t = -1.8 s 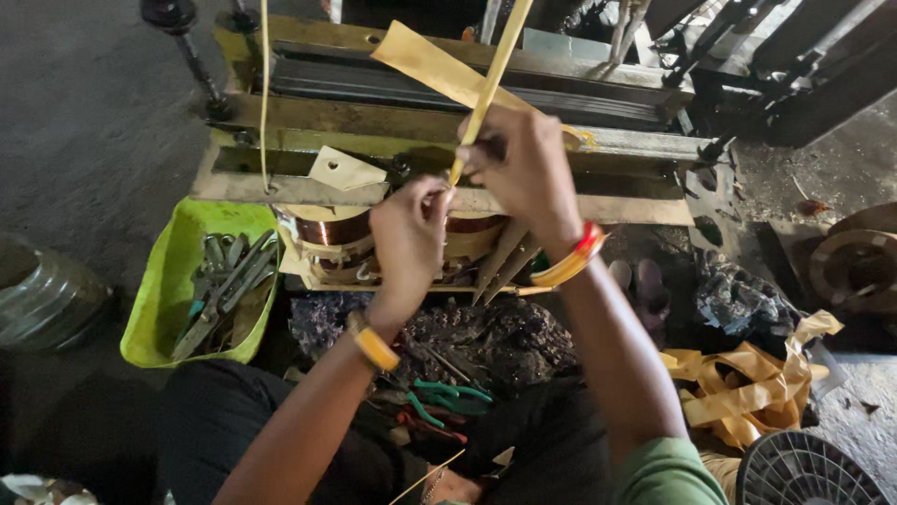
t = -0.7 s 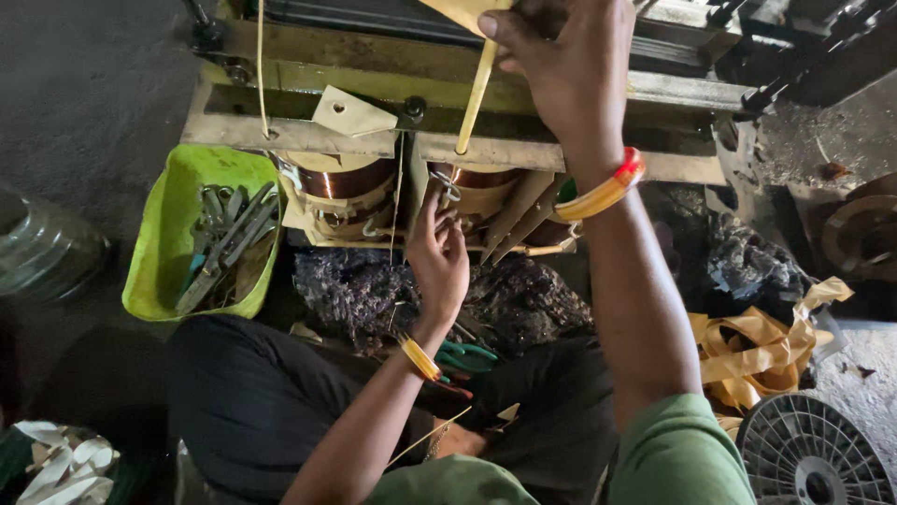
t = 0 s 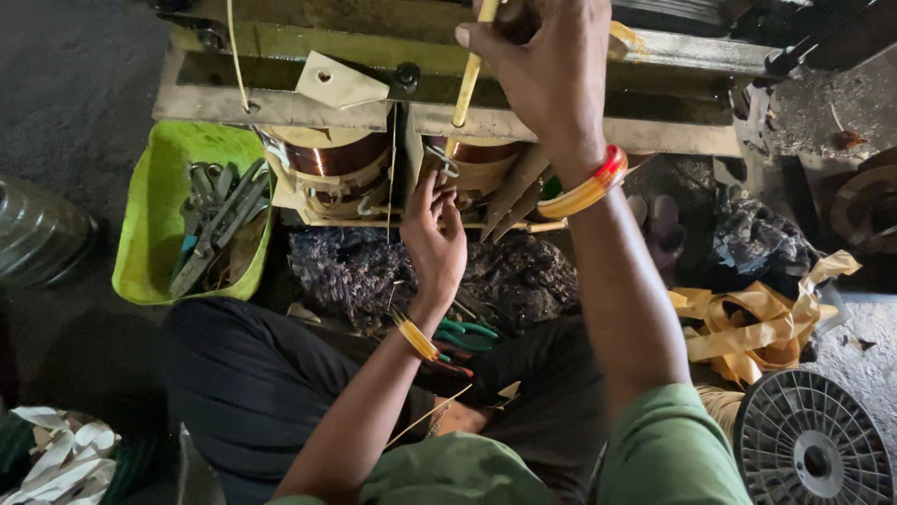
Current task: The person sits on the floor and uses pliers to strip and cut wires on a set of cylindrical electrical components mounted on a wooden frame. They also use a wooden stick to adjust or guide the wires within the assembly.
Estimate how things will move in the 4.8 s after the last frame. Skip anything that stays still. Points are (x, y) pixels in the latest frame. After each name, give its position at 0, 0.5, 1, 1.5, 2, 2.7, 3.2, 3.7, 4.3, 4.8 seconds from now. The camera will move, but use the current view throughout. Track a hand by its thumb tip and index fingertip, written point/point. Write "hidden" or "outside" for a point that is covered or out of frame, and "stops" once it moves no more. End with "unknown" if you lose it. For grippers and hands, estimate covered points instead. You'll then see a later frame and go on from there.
yellow insulating sleeve tube: (475, 59) (471, 75) (474, 79) (475, 83) (459, 96) (456, 173) stops
left hand: (450, 204)/(435, 167) (450, 203)/(436, 166) (454, 201)/(439, 166) (454, 203)/(440, 168) (428, 214)/(423, 187) (344, 307)/(348, 294) (374, 225)/(370, 227) (374, 189)/(369, 189) (392, 174)/(389, 171) (393, 216)/(397, 212)
right hand: (468, 31)/(504, 7) (481, 30)/outside (505, 8)/(508, 14) (505, 14)/(523, 26) (489, 64)/(546, 25) (410, 365)/(419, 331) (414, 311)/(423, 298) (414, 199)/(424, 203) (428, 199)/(427, 201) (435, 232)/(436, 241)

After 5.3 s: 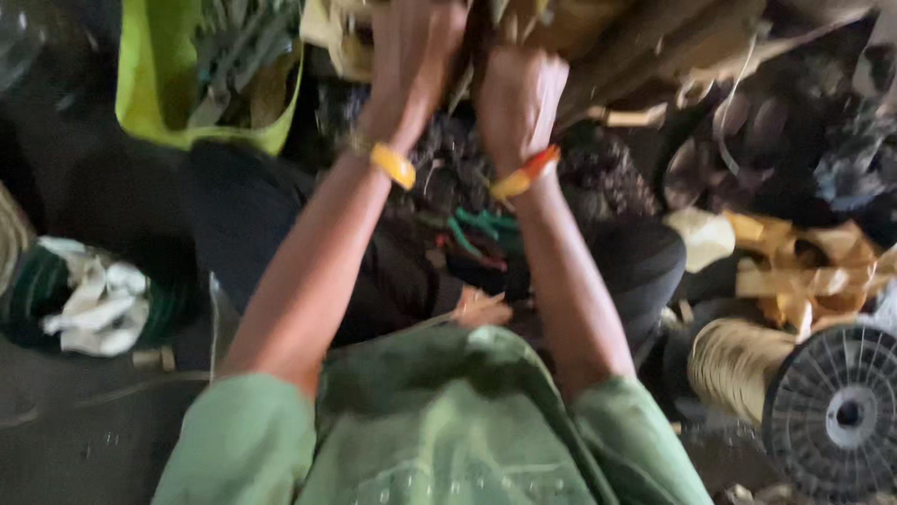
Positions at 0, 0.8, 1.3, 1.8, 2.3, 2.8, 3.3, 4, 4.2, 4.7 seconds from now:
right hand: (494, 49)/(499, 40) (451, 135)/(455, 134) (450, 128)/(452, 135) (453, 129)/(454, 137) (474, 161)/(479, 155) (542, 136)/(559, 131) (527, 142)/(551, 128) (382, 200)/(383, 192) (388, 242)/(399, 228) (393, 216)/(403, 206)

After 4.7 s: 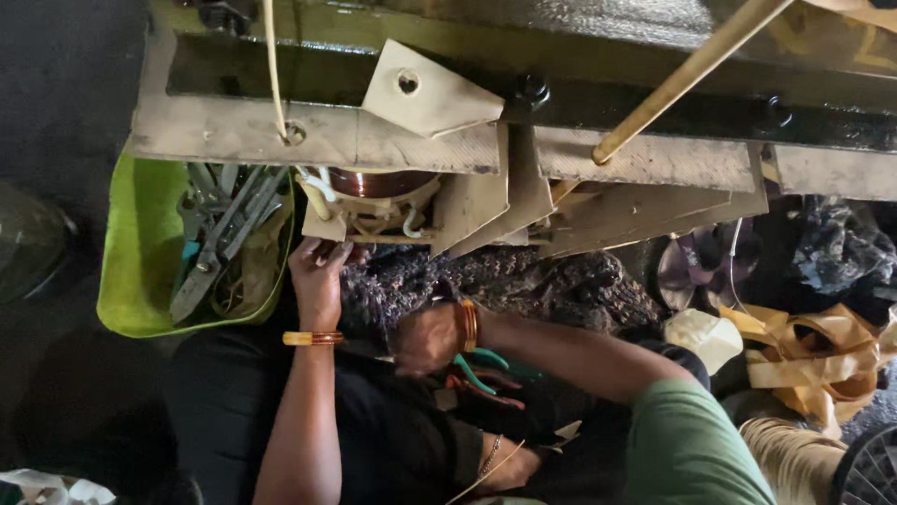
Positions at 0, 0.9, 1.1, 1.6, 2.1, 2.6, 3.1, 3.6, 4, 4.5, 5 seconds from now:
yellow insulating sleeve tube: hidden hidden hidden hidden hidden hidden hidden hidden outside outside (375, 481)
left hand: (346, 244)/(344, 233) (351, 241)/(351, 231) (380, 241)/(381, 234) (533, 238)/(537, 236) (333, 245)/(330, 236) (347, 243)/(344, 233) (393, 244)/(390, 229) outside outside outside (700, 416)/(711, 393)
right hand: (406, 356)/(415, 344) (437, 367)/(433, 359) (440, 349)/(434, 330) (426, 364)/(419, 344) (411, 333)/(406, 329) (405, 374)/(403, 365) (385, 400)/(383, 391) (249, 408)/(245, 400) (240, 410)/(231, 402) (257, 372)/(242, 362) (380, 366)/(364, 346)

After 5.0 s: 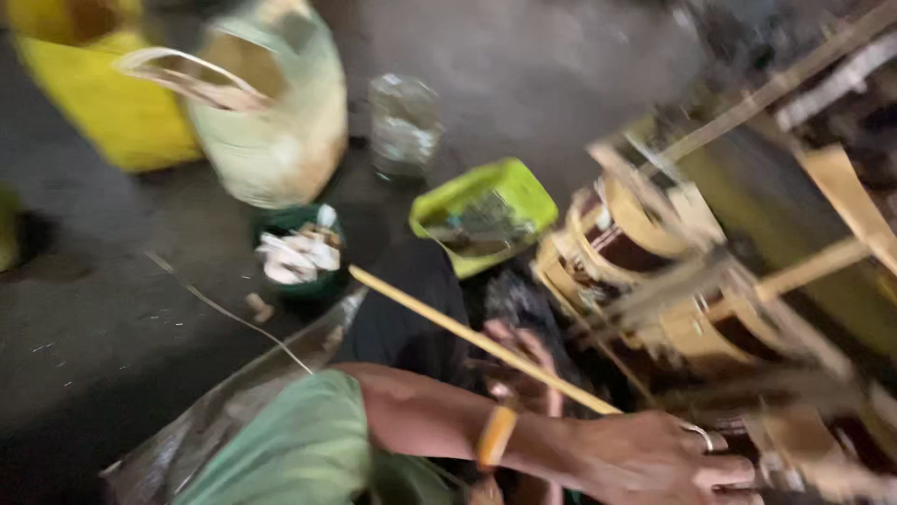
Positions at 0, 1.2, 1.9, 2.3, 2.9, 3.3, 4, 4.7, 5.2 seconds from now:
yellow insulating sleeve tube: (484, 342) (573, 394) (574, 395) (609, 476) (567, 408) (572, 426) (636, 408) outside (580, 485)
thin cream-covered wire: (238, 320) (238, 320) (238, 320) (238, 320) (238, 320) (238, 320) (238, 320) (238, 320) (333, 404)
left hand: (709, 455)/(724, 448) (548, 403)/(549, 371) (539, 392)/(545, 382) (492, 305)/(493, 266) (588, 421)/(619, 415) (576, 430)/(601, 428) (544, 320)/(544, 311) (504, 407)/(509, 406) outside
right hand: (562, 286)/(567, 271) (589, 408)/(599, 390) (594, 406)/(598, 390) (559, 399)/(557, 390) (553, 386)/(551, 375) (533, 381)/(543, 367) (584, 402)/(593, 394) (683, 503)/(693, 493) (617, 503)/(610, 486)

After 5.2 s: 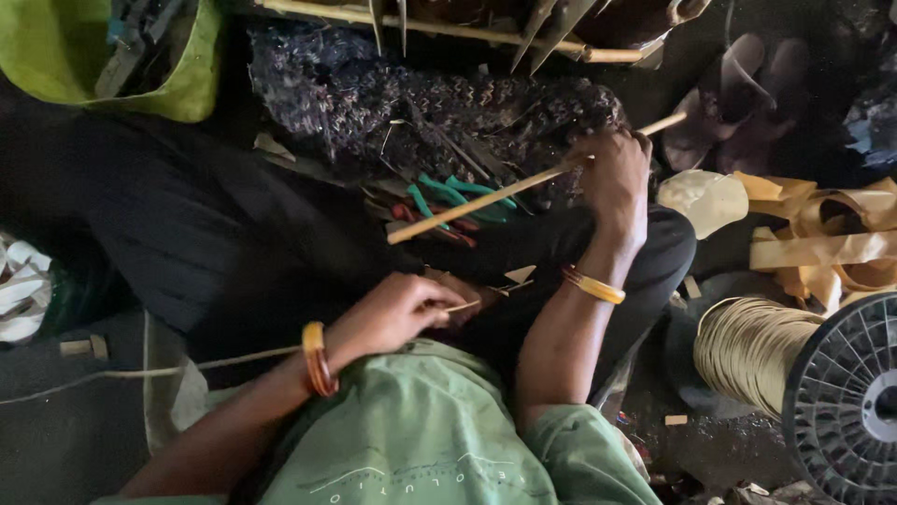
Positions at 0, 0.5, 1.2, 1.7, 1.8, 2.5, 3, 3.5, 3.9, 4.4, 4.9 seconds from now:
yellow insulating sleeve tube: (540, 178) (526, 166) (517, 180) (497, 195) (499, 196) (604, 244) (690, 220) (699, 213) (701, 205) (700, 201) (849, 248)
thin cream-covered wire: (238, 361) (187, 378) (91, 464) outside outside outside outside outside outside outside (157, 503)
left hand: (449, 316)/(462, 302) (367, 232)/(377, 200) (439, 286)/(436, 246) (474, 320)/(479, 281) (473, 328)/(475, 294) (462, 413)/(523, 375) (494, 375)/(540, 335) (493, 374)/(536, 334) (477, 372)/(541, 334) (469, 365)/(533, 325) (469, 369)/(500, 305)
right hand: (584, 162)/(568, 154) (577, 162)/(567, 147) (565, 168)/(545, 148) (535, 153)/(529, 128) (534, 152)/(543, 126) (614, 263)/(585, 234) (668, 250)/(679, 237) (665, 252)/(672, 236) (649, 262)/(670, 238) (652, 249)/(669, 224) (723, 285)/(739, 226)

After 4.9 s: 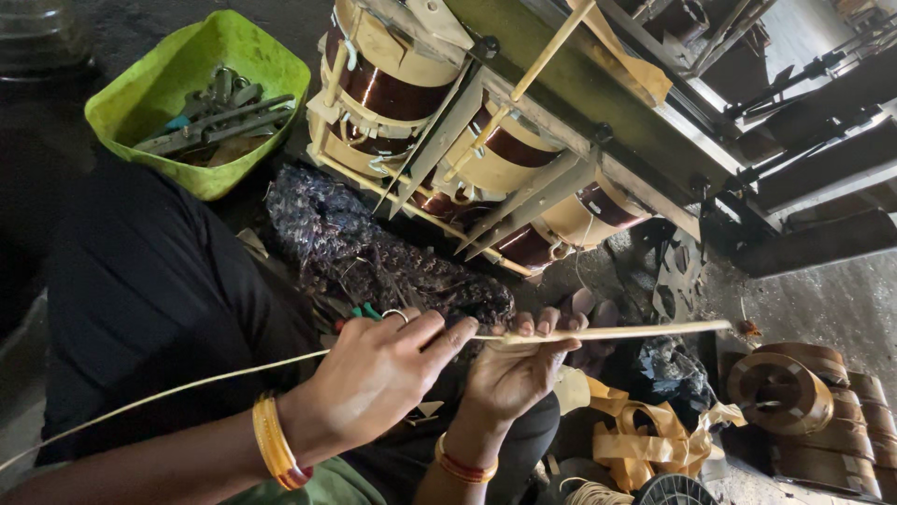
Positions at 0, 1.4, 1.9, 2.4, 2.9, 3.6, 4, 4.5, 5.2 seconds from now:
yellow insulating sleeve tube: (617, 332) (640, 322) (613, 310) (644, 319) (611, 300) (607, 299) (587, 296) (562, 291) (602, 302)
thin cream-covered wire: (238, 372) (230, 366) (239, 366) (434, 326) (417, 337) (414, 341) (388, 350) (374, 343) (334, 347)
left hand: (434, 367)/(466, 317) (429, 333)/(438, 324) (438, 327)/(432, 325) (428, 342)/(427, 338) (416, 346)/(425, 346) (423, 349)/(426, 356) (382, 366)/(380, 379) (384, 355)/(379, 367) (327, 361)/(325, 376)
right hand: (570, 352)/(575, 320) (529, 318)/(529, 314) (516, 315)/(520, 299) (526, 319)/(528, 312) (493, 319)/(493, 311) (479, 324)/(481, 319) (470, 324)/(473, 324) (443, 328)/(443, 321) (458, 322)/(459, 317)

